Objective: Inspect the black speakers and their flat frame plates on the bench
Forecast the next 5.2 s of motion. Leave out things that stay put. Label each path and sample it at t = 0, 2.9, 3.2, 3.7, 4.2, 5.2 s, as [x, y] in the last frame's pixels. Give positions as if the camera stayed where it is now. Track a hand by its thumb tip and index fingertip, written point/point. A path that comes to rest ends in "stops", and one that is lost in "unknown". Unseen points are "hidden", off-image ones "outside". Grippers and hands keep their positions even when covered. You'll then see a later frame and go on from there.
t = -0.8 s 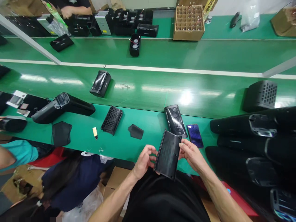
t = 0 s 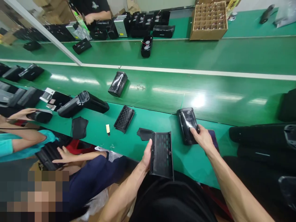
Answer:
black speaker body: [188, 125] [196, 177] [186, 174] [176, 166] [175, 158] [204, 98]
black perforated frame plate: [162, 155] [176, 168] [179, 182] [175, 180] [174, 170] [211, 95]
left hand: [150, 138]/[168, 147] [159, 137]/[170, 133] [160, 155]/[164, 132] [156, 162]/[155, 143] [156, 151]/[157, 144] [141, 132]/[143, 130]
right hand: [192, 128]/[196, 126] [193, 165]/[180, 140] [195, 164]/[181, 150] [194, 180]/[198, 159] [194, 162]/[191, 152] [213, 102]/[207, 104]

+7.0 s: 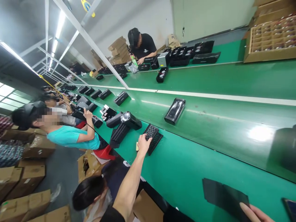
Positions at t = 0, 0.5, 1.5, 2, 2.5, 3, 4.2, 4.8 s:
black perforated frame plate: [151, 134] [164, 144] [222, 188] [222, 188] [222, 188] [218, 191] outside outside
black mesh sheet: [224, 197] [230, 200] [246, 220] [229, 213] [222, 211] [217, 192] [238, 221] outside
left hand: [150, 139]/[146, 134] [140, 134]/[139, 133] [220, 194]/[217, 193] [205, 187]/[199, 181] [201, 197]/[197, 189] [197, 181]/[194, 186] [204, 192]/[196, 183] [205, 194]/[197, 184]

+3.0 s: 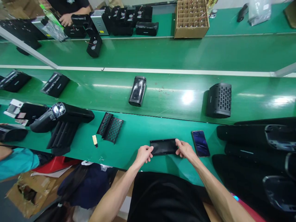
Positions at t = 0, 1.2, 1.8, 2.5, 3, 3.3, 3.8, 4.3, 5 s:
black perforated frame plate: [164, 147] [172, 163] [173, 163] [172, 162] [172, 163] [173, 163] [173, 162] [173, 161] [171, 156]
black mesh sheet: [164, 147] [171, 161] [172, 161] [171, 161] [171, 162] [171, 162] [172, 161] [172, 160] [170, 155]
left hand: [153, 146]/[151, 151] [154, 153]/[150, 149] [155, 155]/[151, 150] [154, 156]/[151, 149] stops
right hand: [175, 140]/[175, 146] [185, 155]/[185, 155] [186, 156]/[186, 156] [186, 155]/[185, 154] [187, 156]/[184, 150] [188, 160]/[186, 149] [190, 164]/[186, 146] [192, 163]/[185, 148] [182, 153]/[185, 155]

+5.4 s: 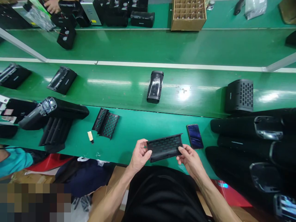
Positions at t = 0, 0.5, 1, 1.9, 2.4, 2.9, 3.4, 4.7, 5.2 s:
black speaker body: [155, 87] [155, 87] [155, 87] [155, 87] [155, 87] [155, 87] [167, 87] [143, 152] [141, 157]
black perforated frame plate: [165, 148] [163, 145] [163, 143] [162, 143] [164, 153] [161, 149] [141, 139] [154, 141] [153, 142]
black mesh sheet: [165, 148] [163, 145] [163, 143] [162, 143] [164, 153] [161, 149] [141, 139] hidden hidden
left hand: [151, 151]/[147, 141] [146, 142]/[145, 142] [147, 142]/[144, 143] [144, 141]/[144, 142] [148, 133]/[156, 143] [157, 134]/[170, 143] [131, 128]/[151, 134] [146, 130]/[166, 126] [147, 133]/[162, 126]
right hand: [178, 146]/[180, 149] [181, 142]/[180, 148] [181, 141]/[180, 146] [180, 140]/[179, 145] [179, 140]/[173, 139] [173, 135]/[168, 135] [176, 91]/[176, 95] [163, 146]/[175, 122] [161, 148]/[173, 124]

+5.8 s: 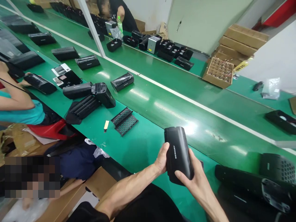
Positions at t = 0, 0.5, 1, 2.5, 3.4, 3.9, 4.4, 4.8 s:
black speaker body: [179, 155] [194, 169] [194, 191] [195, 186] [202, 192] [199, 190] [188, 178] [181, 182]
black perforated frame plate: [166, 154] [176, 176] [166, 202] [172, 197] [173, 213] [171, 208] [168, 193] [169, 181]
left hand: [167, 142]/[176, 144] [166, 150]/[166, 137] [153, 179]/[157, 155] [162, 194]/[168, 165] [160, 196]/[160, 162] [162, 188]/[160, 165] unknown
right hand: [176, 170]/[191, 151] [189, 185]/[201, 172] [188, 219]/[190, 193] [193, 194]/[187, 177] [195, 220]/[194, 192] [191, 212]/[193, 195] [188, 189]/[185, 181] [183, 180]/[180, 182]

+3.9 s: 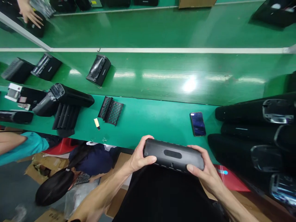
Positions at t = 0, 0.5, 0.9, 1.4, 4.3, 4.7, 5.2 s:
black speaker body: [173, 155] [171, 144] [169, 149] [170, 148] hidden hidden hidden
black perforated frame plate: [171, 168] [170, 155] [169, 145] [170, 144] hidden hidden hidden
black mesh sheet: [65, 133] [65, 133] [65, 133] [65, 133] [65, 133] [70, 133] [34, 134]
right hand: [189, 164]/[192, 147] [185, 146]/[184, 139] [181, 139]/[181, 141] [181, 140]/[177, 144] unknown

